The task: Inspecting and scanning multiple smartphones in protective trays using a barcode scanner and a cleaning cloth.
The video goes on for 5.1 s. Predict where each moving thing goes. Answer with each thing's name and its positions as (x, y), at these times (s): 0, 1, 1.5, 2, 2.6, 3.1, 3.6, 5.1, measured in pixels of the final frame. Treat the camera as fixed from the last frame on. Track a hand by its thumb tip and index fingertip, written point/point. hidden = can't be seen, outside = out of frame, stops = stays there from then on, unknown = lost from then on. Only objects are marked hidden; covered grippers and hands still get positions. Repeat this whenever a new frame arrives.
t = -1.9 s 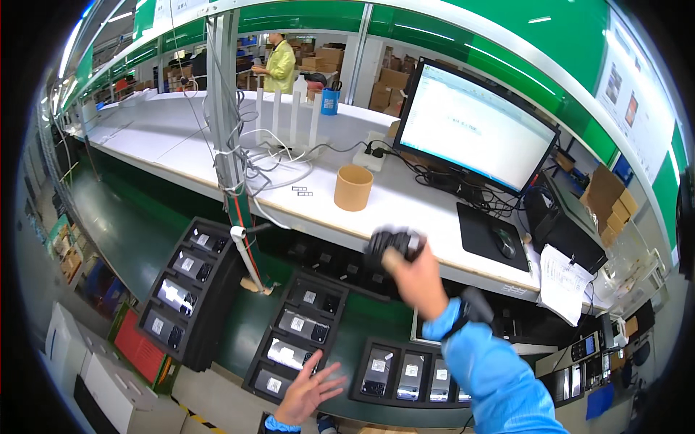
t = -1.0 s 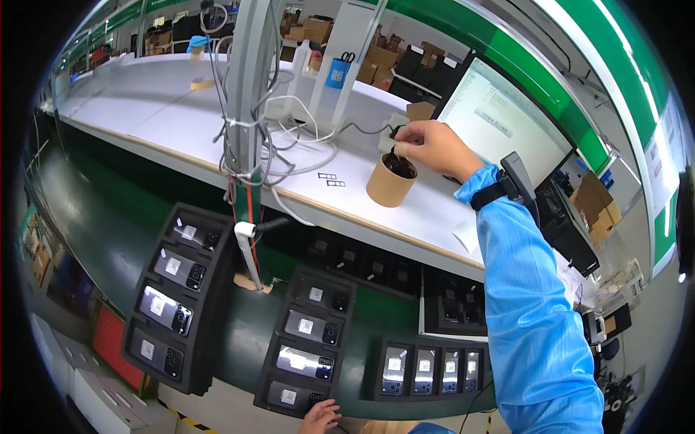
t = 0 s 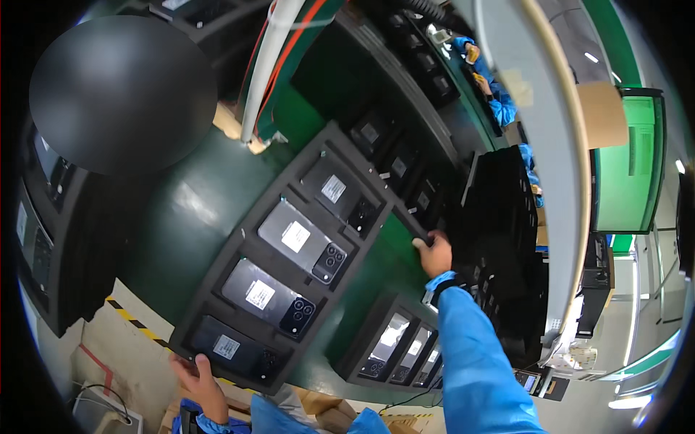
black foam tray of phones: (397, 171) (360, 228) stops
left hand: (200, 357)/(184, 346) (206, 377)/(214, 354) (154, 340)/(163, 325) (278, 406)/(250, 397) (265, 349)/(255, 339) (279, 353)/(279, 347) (333, 335)/(322, 325) (474, 341)/(479, 338)
right hand: (416, 242)/(430, 236) (201, 380)/(203, 349) (363, 424)/(359, 417) (345, 405)/(345, 396) (336, 369)/(340, 362) (342, 375)/(341, 372) (423, 387)/(428, 382) (449, 367)/(458, 365)

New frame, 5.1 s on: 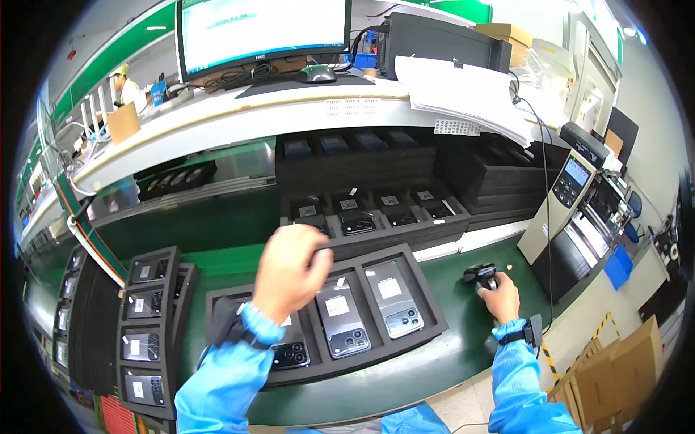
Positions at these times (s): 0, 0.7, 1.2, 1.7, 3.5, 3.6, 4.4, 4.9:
black barcode scanner: (484, 278) (439, 293) (455, 281) (457, 281) (458, 281) (460, 280) (457, 287) (457, 287)
smartphone with white sticker: (393, 298) (393, 298) (397, 311) (394, 302) (379, 300) (382, 300) (399, 295) (383, 296)
white printed label: hidden hidden hidden hidden hidden hidden (589, 216) (474, 274)
left hand: (318, 255)/(316, 246) (390, 284)/(391, 268) (403, 301)/(403, 281) (416, 316)/(412, 298) (403, 293)/(391, 260) (404, 292)/(391, 259) (395, 293)/(381, 250) (397, 291)/(385, 257)
right hand: (482, 291)/(495, 277) (437, 310)/(448, 270) (454, 294)/(465, 265) (457, 293)/(466, 264) (460, 293)/(469, 265) (461, 292)/(470, 264) (579, 206)/(571, 212) (482, 295)/(477, 306)

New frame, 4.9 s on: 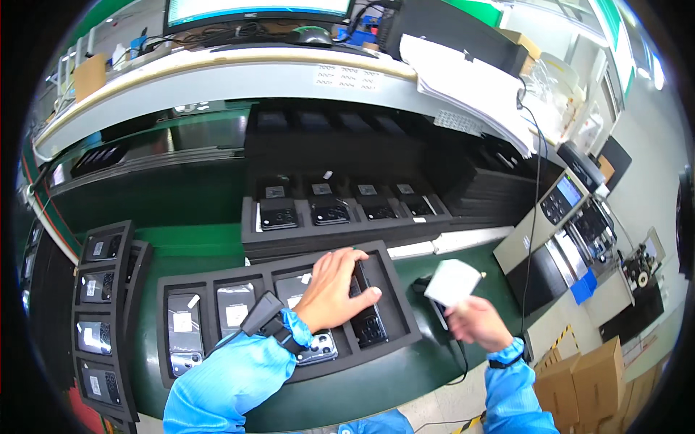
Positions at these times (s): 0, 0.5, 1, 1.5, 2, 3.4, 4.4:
black barcode scanner: (428, 295) (428, 295) (381, 297) (343, 318) (344, 303) (327, 323) (325, 312)
smartphone with white sticker: (366, 309) (365, 312) (353, 301) stops
white printed label: (453, 282) (388, 306) hidden hidden hidden hidden hidden
left hand: (371, 293)/(360, 255) (366, 290)/(363, 261) (295, 281)/(293, 259) (307, 285)/(306, 263) (307, 281)/(307, 260) (308, 287)/(314, 269) (298, 278)/(303, 271)
right hand: (458, 305)/(451, 315) (441, 294)/(460, 275) (388, 317)/(404, 265) (346, 340)/(350, 296) (346, 324)/(355, 282) (329, 338)/(339, 295) (331, 330)/(342, 281)

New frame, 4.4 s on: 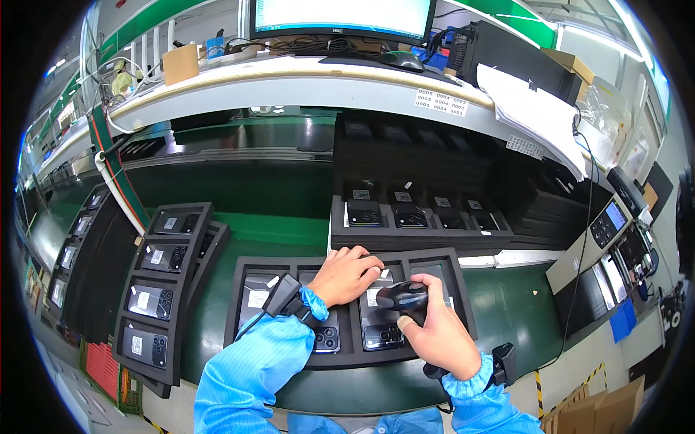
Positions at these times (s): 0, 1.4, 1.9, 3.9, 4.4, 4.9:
black barcode scanner: (405, 301) hidden (496, 284) (496, 292) stops
smartphone with white sticker: (379, 311) (373, 318) (371, 321) (371, 320) (371, 321) (366, 323)
left hand: (375, 274)/(379, 269) (394, 269)/(384, 262) (390, 269)/(385, 243) (391, 266)/(378, 258) (391, 267)/(379, 262) (386, 267)/(380, 255)
right hand: (404, 320)/(420, 278) (490, 289)/(508, 267) (490, 290)/(510, 269) unknown

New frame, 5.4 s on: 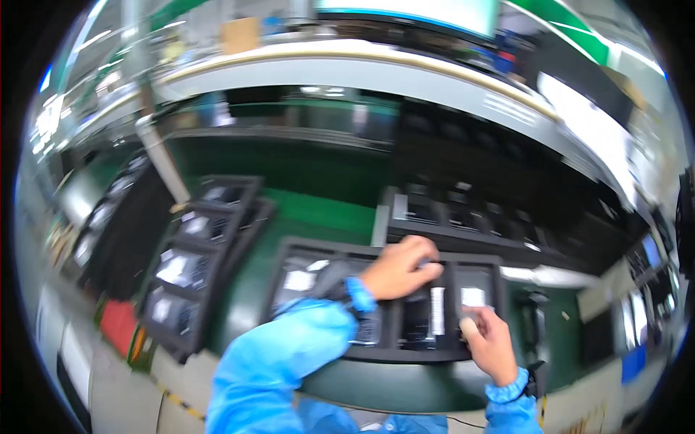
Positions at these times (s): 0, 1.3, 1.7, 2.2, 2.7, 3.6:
black barcode scanner: (535, 310) (407, 327) (426, 336) (547, 313) (542, 309) (539, 311)
smartphone with white sticker: (418, 312) (433, 322) stops
left hand: (436, 272)/(433, 260) (380, 269)/(371, 266) (414, 271)/(401, 257) (410, 269)/(401, 261) (410, 279)/(402, 259) (406, 261)/(402, 263)
right hand: (463, 325)/(465, 315) (395, 337)/(388, 334) (436, 347)/(424, 366) (544, 332)/(549, 320) (536, 313)/(540, 314) (536, 314)/(542, 313)

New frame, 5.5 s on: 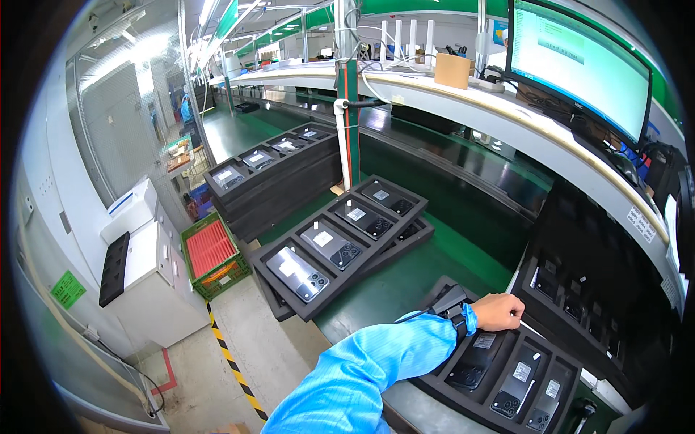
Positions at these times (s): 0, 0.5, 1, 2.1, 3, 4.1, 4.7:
black barcode scanner: (583, 411) (583, 411) (583, 411) (581, 412) (483, 345) (586, 407) (588, 395)
smartphone with white sticker: (443, 346) (443, 346) (443, 346) (443, 346) (443, 346) (447, 319) (455, 324)
left hand: (513, 322)/(510, 321) (515, 325)/(512, 321) (504, 322)/(503, 325) (501, 323)/(508, 308) (460, 292)/(463, 286) (433, 291)/(445, 275) (441, 295)/(446, 287)

